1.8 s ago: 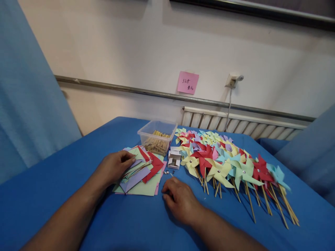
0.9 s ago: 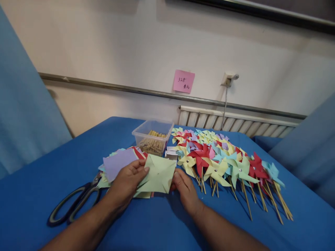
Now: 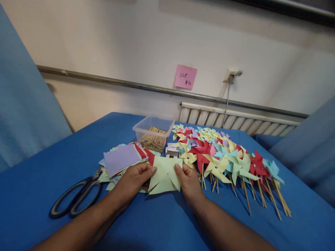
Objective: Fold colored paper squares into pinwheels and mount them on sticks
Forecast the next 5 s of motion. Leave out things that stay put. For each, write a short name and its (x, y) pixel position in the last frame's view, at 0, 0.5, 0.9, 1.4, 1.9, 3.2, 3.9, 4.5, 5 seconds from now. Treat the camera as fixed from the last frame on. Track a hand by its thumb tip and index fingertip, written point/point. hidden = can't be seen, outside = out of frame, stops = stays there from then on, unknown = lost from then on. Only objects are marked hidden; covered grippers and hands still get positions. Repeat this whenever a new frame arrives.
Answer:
light green paper pinwheel square: (166, 174) (164, 170) (163, 172) (165, 170) (164, 169) (162, 169) (167, 183) (167, 168) (164, 168)
left hand: (161, 169)/(156, 177) (159, 166)/(154, 173) (160, 169)/(157, 172) (160, 169)/(156, 175) (161, 169)/(157, 171) (160, 171)/(160, 168) (154, 179)/(163, 182) (151, 159)/(156, 157) (161, 170)/(159, 171)
right hand: (176, 165)/(173, 174) (173, 168)/(174, 174) (170, 170)/(175, 175) (175, 167)/(173, 174) (169, 173)/(166, 168) (169, 171)/(171, 178) (184, 165)/(164, 170) (170, 170)/(170, 172) (169, 171)/(168, 175)

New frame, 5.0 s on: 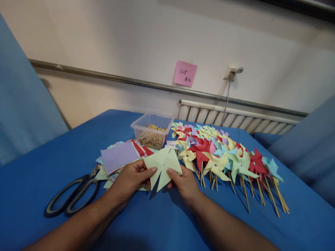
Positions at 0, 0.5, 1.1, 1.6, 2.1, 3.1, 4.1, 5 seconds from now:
light green paper pinwheel square: (163, 166) (163, 167) (159, 163) (157, 163) (156, 169) (158, 171) (159, 187) (167, 170)
left hand: (159, 168)/(157, 169) (159, 168)/(157, 170) (157, 167)/(160, 168) (157, 165)/(157, 161) (158, 172)/(158, 165) (161, 173)/(162, 164) (165, 185)/(162, 178) (163, 171)/(166, 165)
right hand: (167, 169)/(166, 173) (165, 171)/(164, 176) (158, 185)/(158, 180) (172, 170)/(176, 153) (166, 176)/(164, 175) (163, 173)/(167, 179) (159, 184)/(163, 173) (170, 168)/(173, 163)

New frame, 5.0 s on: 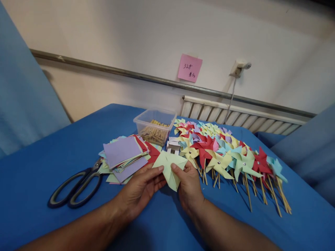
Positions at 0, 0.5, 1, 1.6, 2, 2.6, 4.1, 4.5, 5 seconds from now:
light green paper pinwheel square: (170, 166) (167, 168) (157, 159) (156, 162) (161, 164) (160, 165) (169, 170) (170, 169) (157, 160)
left hand: (166, 167)/(168, 161) (171, 171)/(173, 169) (159, 160)/(161, 161) (160, 164)/(163, 160) (165, 169)/(166, 161) (165, 170)/(165, 172) (167, 174)/(169, 171) (170, 171)/(173, 170) (156, 161)/(159, 157)
right hand: (173, 164)/(175, 159) (170, 166)/(174, 161) (170, 172)/(178, 156) (163, 180)/(160, 179) (166, 172)/(169, 179) (165, 173)/(168, 178) (168, 168)/(177, 155) (171, 164)/(180, 155) (170, 174)/(176, 154)

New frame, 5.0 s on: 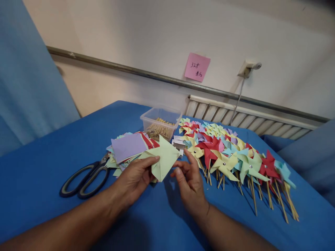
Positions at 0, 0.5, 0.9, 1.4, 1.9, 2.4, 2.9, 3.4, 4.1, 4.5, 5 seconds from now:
light green paper pinwheel square: (163, 157) (167, 161) (170, 163) (171, 164) (169, 168) (170, 176) (173, 167) (173, 167) (160, 156) (165, 162) (167, 165)
left hand: (163, 158)/(165, 154) (168, 162)/(170, 164) (172, 168)/(171, 168) (172, 167)/(168, 172) (170, 168)/(171, 171) (173, 176)/(170, 178) (175, 168)/(176, 162) (174, 168)/(174, 164) (160, 156)/(162, 152) (166, 161)/(167, 155) (168, 166)/(170, 162)
right hand: (176, 171)/(183, 151) (172, 172)/(172, 175) (174, 171)/(176, 176) (172, 170)/(175, 177) (181, 163)/(183, 158) (170, 173)/(174, 164) (173, 165)/(178, 162) (174, 165)/(179, 162) (174, 172)/(179, 158) (171, 176)/(169, 172) (171, 172)/(172, 177)

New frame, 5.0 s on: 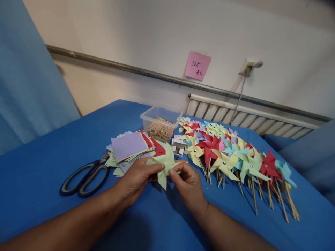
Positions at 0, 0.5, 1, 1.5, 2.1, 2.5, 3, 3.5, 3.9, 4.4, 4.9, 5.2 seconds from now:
light green paper pinwheel square: (166, 165) (168, 165) (167, 165) (168, 169) (167, 172) (160, 156) (161, 161) (152, 150) (152, 149) (156, 152) (157, 153) (158, 154)
left hand: (168, 165)/(169, 161) (170, 166)/(168, 166) (169, 167)/(172, 162) (171, 171)/(171, 167) (172, 172)/(166, 173) (164, 157)/(162, 156) (163, 159)/(163, 158) (157, 149)/(157, 145) (156, 151)/(154, 147) (161, 153)/(160, 150) (163, 154)/(161, 150) (163, 155)/(162, 153)
right hand: (170, 171)/(172, 176) (171, 169)/(173, 175) (173, 167)/(178, 158) (170, 169)/(174, 163) (168, 173)/(173, 165) (182, 156)/(173, 162) (166, 168)/(169, 170) (171, 164)/(165, 160) (178, 163)/(173, 159) (177, 161)/(174, 161) stops

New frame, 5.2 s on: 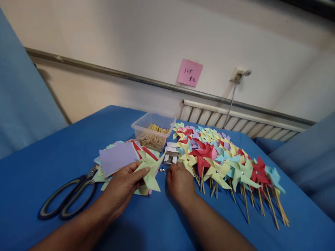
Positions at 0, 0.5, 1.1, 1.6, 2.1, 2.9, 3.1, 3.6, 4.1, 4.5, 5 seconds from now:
light green paper pinwheel square: (150, 169) (151, 170) (152, 170) (151, 171) (152, 171) (152, 171) (155, 174) (158, 177) (158, 177) stops
small silver thumbtack: hidden hidden hidden hidden hidden (165, 175) (158, 184) (162, 178) (161, 179) (160, 179) hidden
left hand: (155, 170)/(155, 166) (155, 172)/(156, 168) (155, 172)/(156, 168) (155, 171)/(154, 171) (156, 171)/(153, 173) (153, 169)/(151, 174) (155, 172)/(152, 177) (159, 178)/(157, 181) (159, 179)/(158, 183) (158, 181)/(160, 181) (158, 181)/(161, 178)
right hand: (171, 171)/(169, 173) (175, 172)/(173, 175) (176, 174)/(173, 175) (167, 175)/(164, 175) (170, 174)/(167, 174) (168, 176)/(167, 179) (162, 185)/(160, 190) (164, 180)/(164, 182) (164, 181)/(163, 184) stops

